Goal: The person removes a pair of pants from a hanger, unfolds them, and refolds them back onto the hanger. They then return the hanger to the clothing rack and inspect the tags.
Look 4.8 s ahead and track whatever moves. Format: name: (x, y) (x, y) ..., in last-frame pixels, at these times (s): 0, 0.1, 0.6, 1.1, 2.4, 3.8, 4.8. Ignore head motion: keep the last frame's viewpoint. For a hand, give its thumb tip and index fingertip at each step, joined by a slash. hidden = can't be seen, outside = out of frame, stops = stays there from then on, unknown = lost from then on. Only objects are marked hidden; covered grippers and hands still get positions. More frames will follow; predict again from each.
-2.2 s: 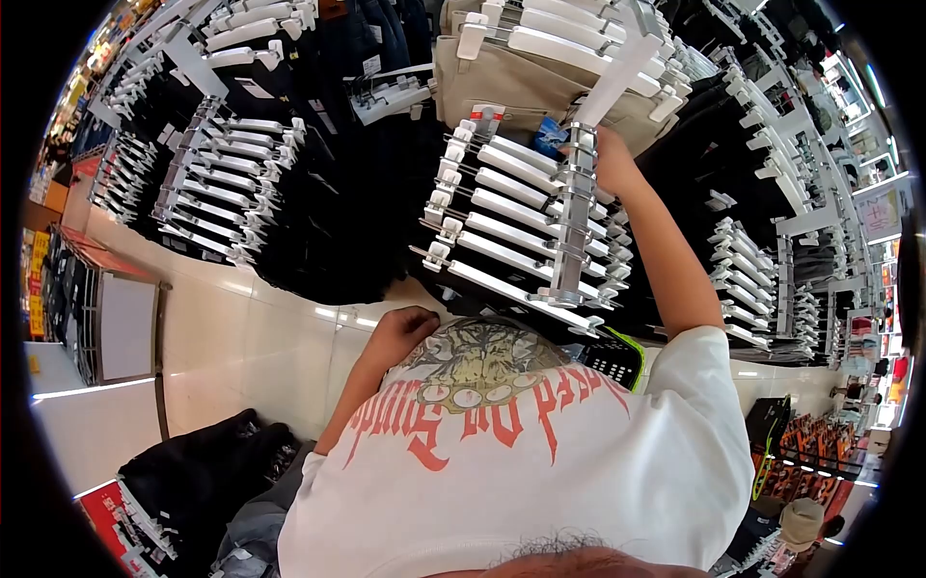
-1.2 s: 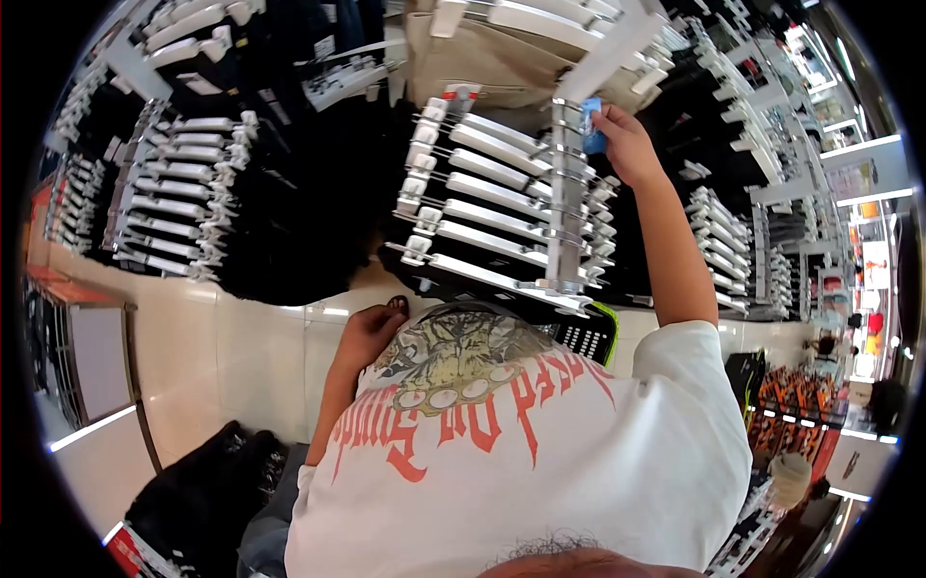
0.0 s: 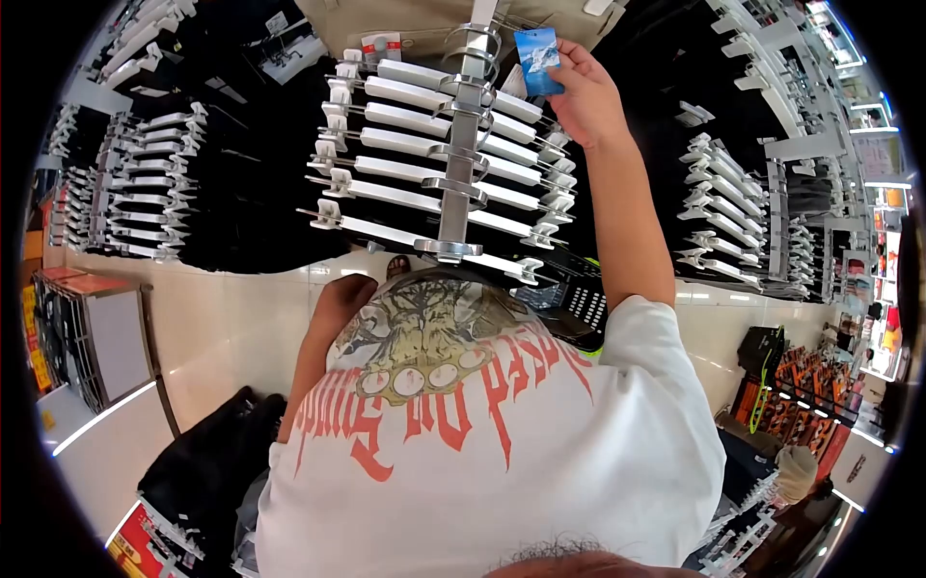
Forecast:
bunch of blue and black clothing tags: (538, 62) (538, 62) (541, 66) (538, 70) (554, 49) (534, 93) (503, 44)
right hand: (548, 67)/(540, 43) (548, 66)/(542, 43) (555, 71)/(551, 45) (550, 81)/(548, 49) (570, 54)/(573, 30) (585, 38)/(586, 37) (486, 36)/(487, 40)

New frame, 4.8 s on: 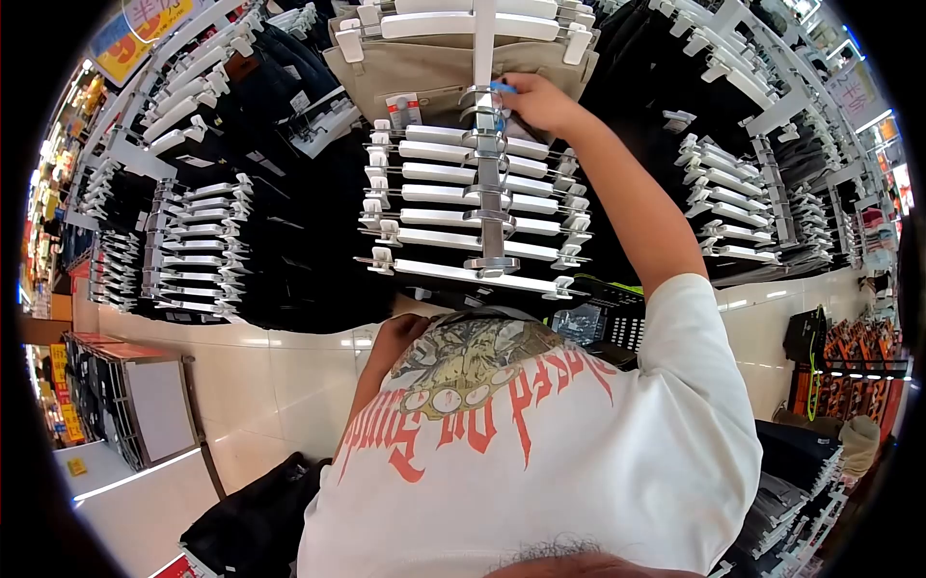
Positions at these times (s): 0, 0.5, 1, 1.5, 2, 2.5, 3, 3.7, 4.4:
bunch of blue and black clothing tags: (502, 98) (517, 121) (479, 111) (461, 103) (470, 110) (469, 109) (536, 119) (548, 94) (553, 87)
right hand: (486, 94)/(488, 97) (544, 132)/(537, 113) (481, 124)/(477, 113) (476, 104)/(482, 77) (513, 60)/(522, 51) (467, 108)/(462, 97) (513, 108)/(524, 113) (524, 70)/(553, 94) (546, 59)/(532, 87)

